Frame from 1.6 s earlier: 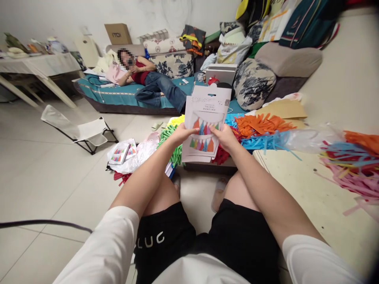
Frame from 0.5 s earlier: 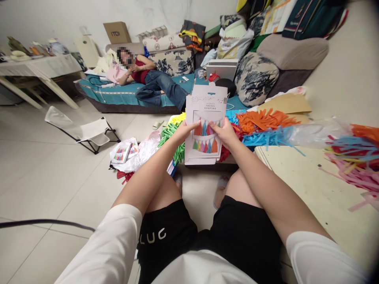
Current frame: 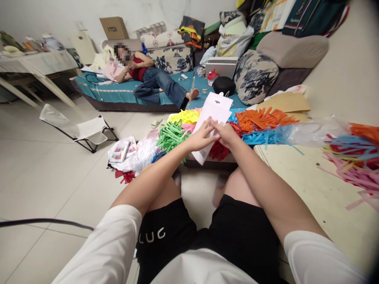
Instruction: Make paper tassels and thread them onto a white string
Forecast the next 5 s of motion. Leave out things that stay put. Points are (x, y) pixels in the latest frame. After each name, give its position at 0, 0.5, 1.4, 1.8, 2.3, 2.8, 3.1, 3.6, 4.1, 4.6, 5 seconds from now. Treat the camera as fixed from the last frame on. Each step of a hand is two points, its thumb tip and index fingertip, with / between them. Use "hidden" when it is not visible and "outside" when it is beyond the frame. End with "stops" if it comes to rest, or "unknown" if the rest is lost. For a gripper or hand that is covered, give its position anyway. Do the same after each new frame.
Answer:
white tassel garland packaging box: (212, 126) (209, 138) (209, 145) (200, 147) (194, 153) (201, 135) (205, 130) (204, 132) (203, 133) stops
left hand: (220, 137)/(220, 125) (199, 123)/(198, 113) (198, 127)/(192, 129) (195, 131)/(190, 129) (190, 130)/(183, 127) (194, 121)/(191, 110) (199, 138)/(194, 122) (203, 134)/(196, 122) (204, 130)/(195, 128) (201, 133)/(193, 130) (203, 133)/(196, 130)
right hand: (208, 117)/(208, 117) (210, 125)/(212, 122) (207, 127)/(208, 116) (208, 127)/(210, 127) (211, 143)/(213, 140) (220, 123)/(222, 122) (224, 120)/(226, 118) (222, 121)/(226, 120) (221, 117)/(224, 118) (222, 122)/(224, 121) (218, 122)/(226, 121)

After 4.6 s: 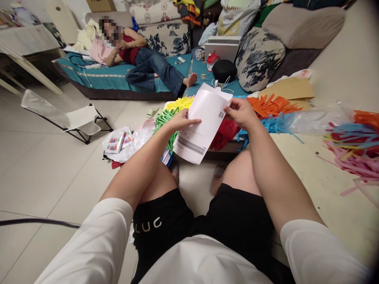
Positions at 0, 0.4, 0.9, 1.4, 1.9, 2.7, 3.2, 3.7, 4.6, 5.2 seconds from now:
white tassel garland packaging box: (202, 124) (204, 124) (211, 116) (207, 110) (207, 113) (209, 110) (209, 108) stops
left hand: (200, 121)/(191, 117) (201, 121)/(194, 118) (198, 112)/(198, 111) (190, 104)/(191, 104) (206, 109)/(198, 102) (207, 109)/(198, 100) (208, 108)/(195, 102) (205, 107)/(193, 99) (206, 112)/(200, 97) (207, 105)/(198, 99)
right hand: (223, 108)/(225, 108) (218, 108)/(226, 108) (223, 99)/(231, 90) (213, 108)/(215, 101) (210, 108)/(216, 101) (211, 108)/(217, 100) (212, 106)/(217, 99) (212, 105)/(219, 99) (209, 108)/(218, 101) (214, 103)/(217, 99)

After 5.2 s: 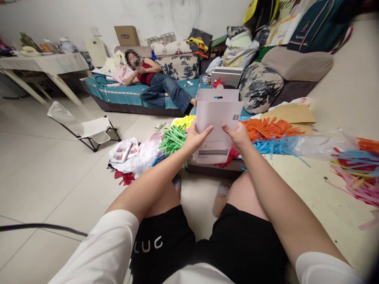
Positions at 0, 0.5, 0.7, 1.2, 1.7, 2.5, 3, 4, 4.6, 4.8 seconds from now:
white tassel garland packaging box: (216, 126) (217, 126) (217, 126) (216, 126) (216, 130) (212, 136) (213, 136) (213, 139) stops
left hand: (214, 126)/(204, 119) (218, 128)/(206, 118) (217, 128)/(210, 122) (213, 125)/(208, 129) (211, 122)/(201, 118) (206, 117)/(197, 118) (203, 118)/(198, 110) (201, 115)/(195, 117) (202, 114)/(195, 112) (201, 116)/(193, 116)
right hand: (220, 125)/(223, 120) (219, 125)/(223, 119) (219, 125)/(223, 120) (224, 122)/(221, 122) (243, 109)/(223, 112) (233, 114)/(220, 117) (234, 116)/(220, 118) (226, 120)/(225, 121) (226, 119)/(221, 118) (220, 122)/(220, 118)

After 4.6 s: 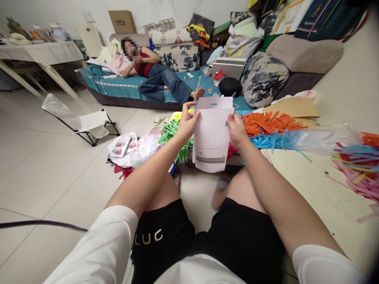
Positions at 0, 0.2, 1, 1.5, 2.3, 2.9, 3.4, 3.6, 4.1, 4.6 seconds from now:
white tassel garland packaging box: (213, 135) (213, 135) (218, 135) (217, 134) (211, 126) (215, 120) (215, 120) (216, 117) (214, 120) (216, 121)
right hand: (229, 112)/(223, 111) (222, 115)/(222, 112) (223, 115)/(230, 114) (225, 116)/(226, 113) (217, 120)/(215, 122) (220, 117)/(219, 116) (220, 116)/(218, 115) (221, 116)/(221, 117) (217, 120)/(215, 117) (236, 102)/(221, 106)

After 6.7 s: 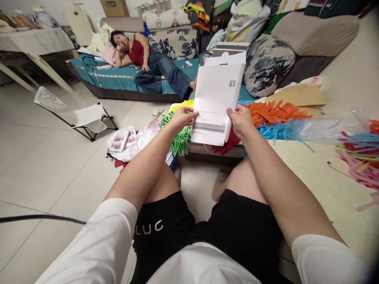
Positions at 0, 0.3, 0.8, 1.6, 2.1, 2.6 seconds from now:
white tassel garland packaging box: (217, 99) (210, 94) (213, 85) (201, 118) (196, 126) (198, 129)
right hand: (219, 108)/(224, 107) (217, 114)/(220, 113) (221, 107)/(224, 115) (214, 118)/(217, 132) (210, 120)/(216, 134) (212, 120)/(217, 130)

